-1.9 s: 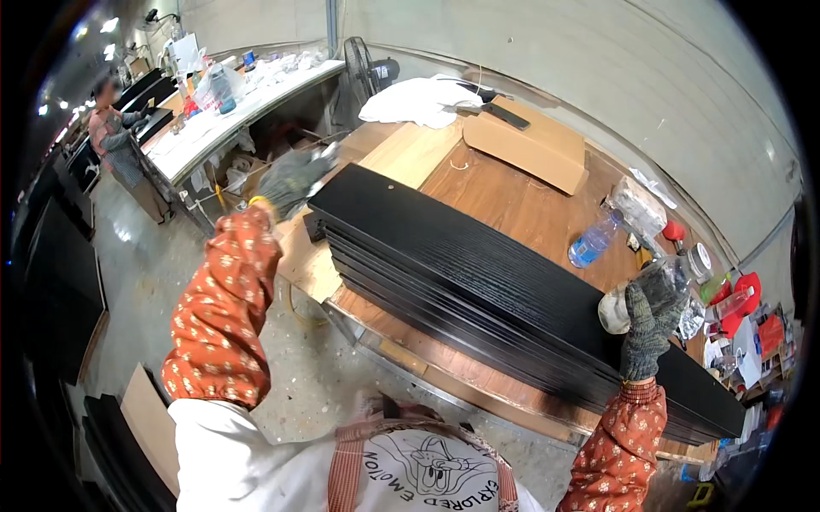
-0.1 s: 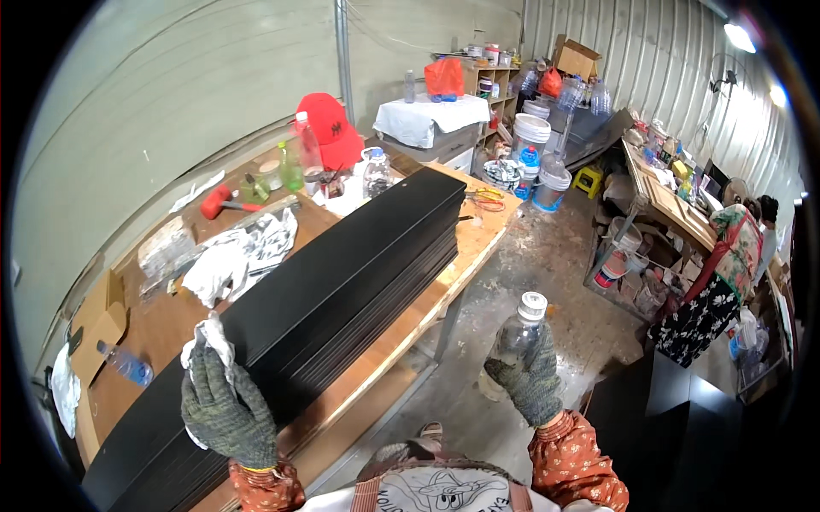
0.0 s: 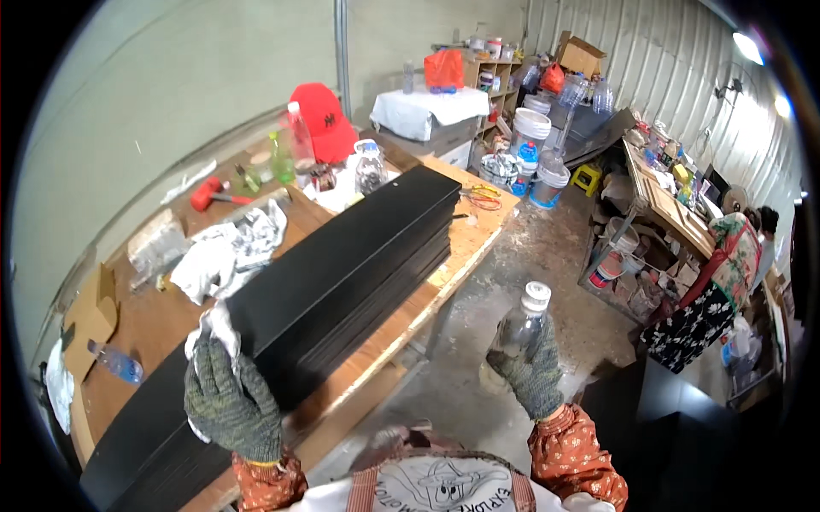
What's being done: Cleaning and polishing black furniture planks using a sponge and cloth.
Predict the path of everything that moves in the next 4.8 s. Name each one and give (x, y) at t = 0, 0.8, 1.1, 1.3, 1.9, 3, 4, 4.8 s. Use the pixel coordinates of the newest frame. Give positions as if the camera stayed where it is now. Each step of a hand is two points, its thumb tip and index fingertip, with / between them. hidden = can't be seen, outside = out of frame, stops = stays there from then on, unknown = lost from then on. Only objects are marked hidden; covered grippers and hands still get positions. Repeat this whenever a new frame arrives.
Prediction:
stained white wiping cloth: (213, 333) (469, 173) (483, 147) (345, 184) (269, 242) (297, 218) (311, 214) (289, 230)
small clear bottle with white cap: (521, 329) (552, 205) (517, 183) (481, 185) (421, 183) hidden (429, 161) (429, 161)
yellow sponge with black stain: hidden (367, 197) (367, 197) (367, 197) (367, 197) (438, 159) (462, 170) (426, 155)
long black wood-grain plank: (297, 289) (297, 289) (297, 289) (297, 289) (309, 294) (327, 254) (352, 234) (341, 248)
left hand: (237, 359)/(211, 336) (488, 189)/(480, 169) (488, 166)/(475, 165) (342, 195)/(332, 167) (286, 245)/(261, 256) (320, 233)/(285, 224) (332, 223)/(296, 218) (302, 240)/(275, 234)
right hand: (486, 362)/(518, 315) (539, 220)/(545, 194) (511, 201)/(509, 185) (476, 201)/(472, 183) (423, 196)/(431, 170) (454, 146)/(424, 142) (472, 183)/(461, 154) (435, 161)/(419, 136)

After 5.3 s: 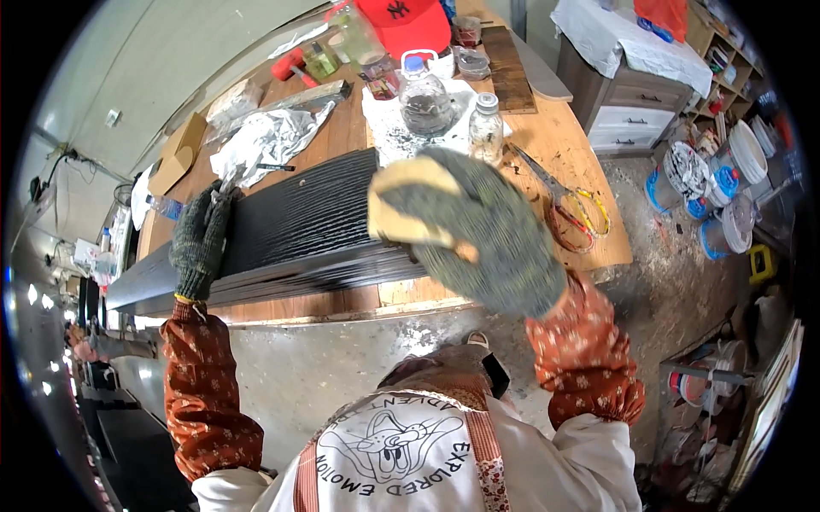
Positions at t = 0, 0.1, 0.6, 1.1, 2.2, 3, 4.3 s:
stained white wiping cloth: (225, 189) (230, 184) (201, 174) (176, 165) (254, 394) (292, 443) (285, 447)
yellow sponge with black stain: (410, 202) (434, 243) (416, 213) (352, 147) (270, 259) (171, 271) (181, 219)
long black wood-grain plank: (241, 233) (244, 232) (215, 252) (209, 238) (207, 227) stops
left hand: (220, 211)/(216, 191) (224, 216)/(219, 193) (236, 197)/(224, 179) (193, 209)/(192, 211) (245, 406)/(241, 386) (288, 465)/(281, 449) (282, 446)/(273, 442)
right hand: (416, 246)/(381, 191) (442, 275)/(404, 230) (475, 241)/(446, 203) (451, 182)/(421, 126) (360, 231)/(288, 243) (182, 263)/(163, 276) (194, 216)/(171, 225)

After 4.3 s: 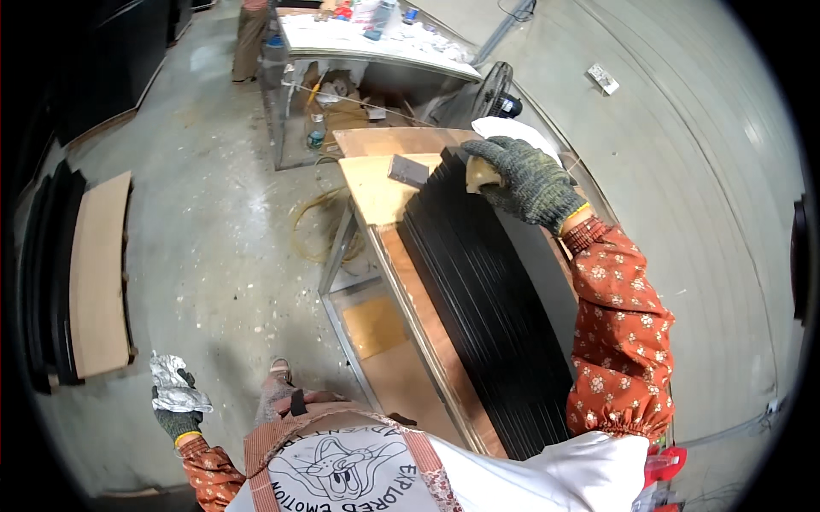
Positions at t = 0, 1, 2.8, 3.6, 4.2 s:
stained white wiping cloth: (176, 387) (244, 264) (343, 205) (353, 208) (445, 234)
yellow sponge with black stain: (482, 174) (516, 197) (522, 213) (551, 206) (630, 323)
long black wood-grain plank: (545, 275) (545, 275) (545, 275) (545, 275) (598, 324)
left hand: (175, 384)/(171, 363) (229, 253)/(251, 250) (317, 187)/(338, 185) (328, 192)/(348, 190) (416, 249)/(451, 212)
right hand: (490, 197)/(466, 155) (514, 214)/(507, 174) (518, 240)/(530, 186) (548, 213)/(557, 186) (627, 326)/(656, 327)

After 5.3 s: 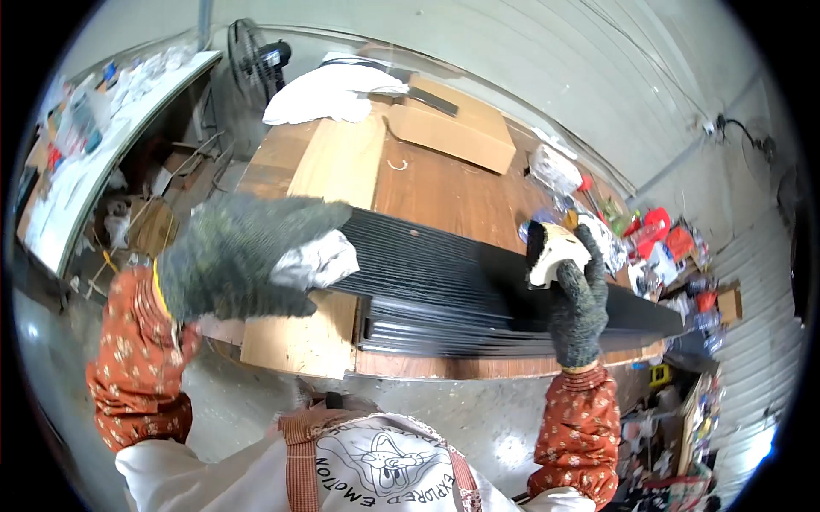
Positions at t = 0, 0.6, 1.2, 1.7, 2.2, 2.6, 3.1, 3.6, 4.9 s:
stained white wiping cloth: (316, 261) (289, 289) (326, 359) (316, 268) (293, 268) (292, 289) (295, 243) hidden (281, 224)
yellow sponge with black stain: (555, 253) (328, 203) (393, 152) (580, 276) (563, 264) (558, 262) (602, 274) (299, 213) (622, 293)
long black wood-grain plank: (532, 284) (421, 264) (445, 260) (565, 303) (594, 315) (597, 316) (582, 302) (556, 295) (589, 311)
left hand: (315, 305)/(345, 220) (364, 342)/(382, 307) (336, 348)/(352, 313) (366, 228)/(384, 238) (325, 207)/(334, 209) (319, 228)/(335, 223) (339, 245)/(340, 200) (323, 219)/(349, 191) (330, 252)/(328, 203)
right hand: (566, 263)/(577, 226) (331, 201)/(316, 172) (391, 153)/(389, 112) (586, 282)/(608, 265) (564, 269)/(589, 252) (558, 272)/(584, 248) (593, 288)/(640, 265) (311, 269)/(295, 194) (608, 306)/(650, 283)

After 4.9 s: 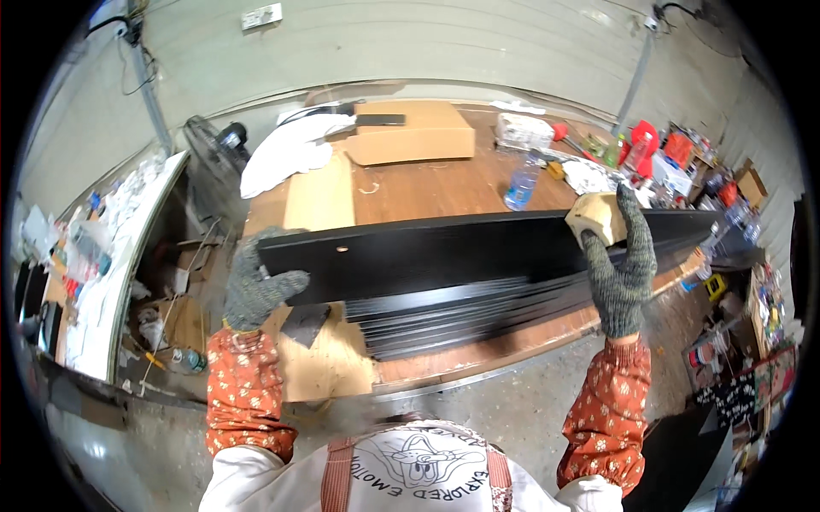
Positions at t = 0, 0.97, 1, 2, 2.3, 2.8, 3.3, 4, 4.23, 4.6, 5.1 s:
stained white wiping cloth: (265, 269) hidden hidden (365, 213) (194, 275) (533, 251) (501, 246) (569, 236) (576, 232) (631, 229) (659, 228)
yellow sponge with black stain: (596, 218) (649, 186) (642, 184) (618, 183) (617, 185) (634, 183) (646, 213) (682, 212) (718, 219) (687, 213) (700, 209)
long black wood-grain plank: (545, 244) (589, 243) (585, 241) (567, 250) (556, 242) (619, 238) (607, 230) (633, 223) (641, 221) (662, 224) (679, 223)
left hand: (309, 278)/(298, 241) (287, 281)/(275, 235) (288, 280)/(275, 235) (409, 221)/(390, 186) (224, 218)/(222, 201) (525, 261)/(531, 230) (499, 251)/(502, 226) (568, 240)/(571, 223) (576, 238)/(576, 219) (630, 235)/(633, 221) (656, 235)/(662, 220)
right hand: (587, 236)/(620, 195) (635, 190)/(667, 167) (634, 188)/(667, 165) (614, 189)/(651, 167) (610, 188)/(648, 164) (638, 191)/(666, 172) (639, 231)/(659, 196) (678, 224)/(690, 202) (715, 219)/(726, 216) (685, 226)/(692, 201) (695, 224)/(704, 206)

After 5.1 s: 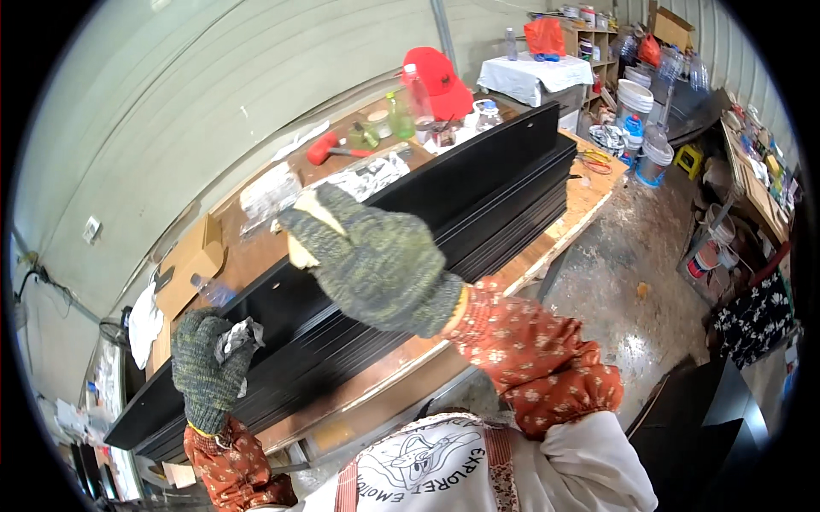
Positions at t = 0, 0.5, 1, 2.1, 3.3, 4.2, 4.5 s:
stained white wiping cloth: (237, 339) (328, 266) hidden (423, 150) (214, 296) (164, 342) (140, 361)
yellow sponge with black stain: (311, 227) (547, 100) (587, 97) (470, 93) (524, 81) (316, 179) (320, 171)
long black wood-grain plank: (279, 297) (361, 236) hidden (365, 240) (232, 344) (194, 379) (188, 380)
left hand: (245, 348)/(225, 332) (332, 278)/(313, 253) unknown
right hand: (339, 255)/(316, 210) (533, 118)/(547, 88) (571, 107)/(588, 80) (469, 110)/(487, 63) (529, 80)/(550, 58) (319, 181)/(350, 110) (315, 171)/(331, 119)

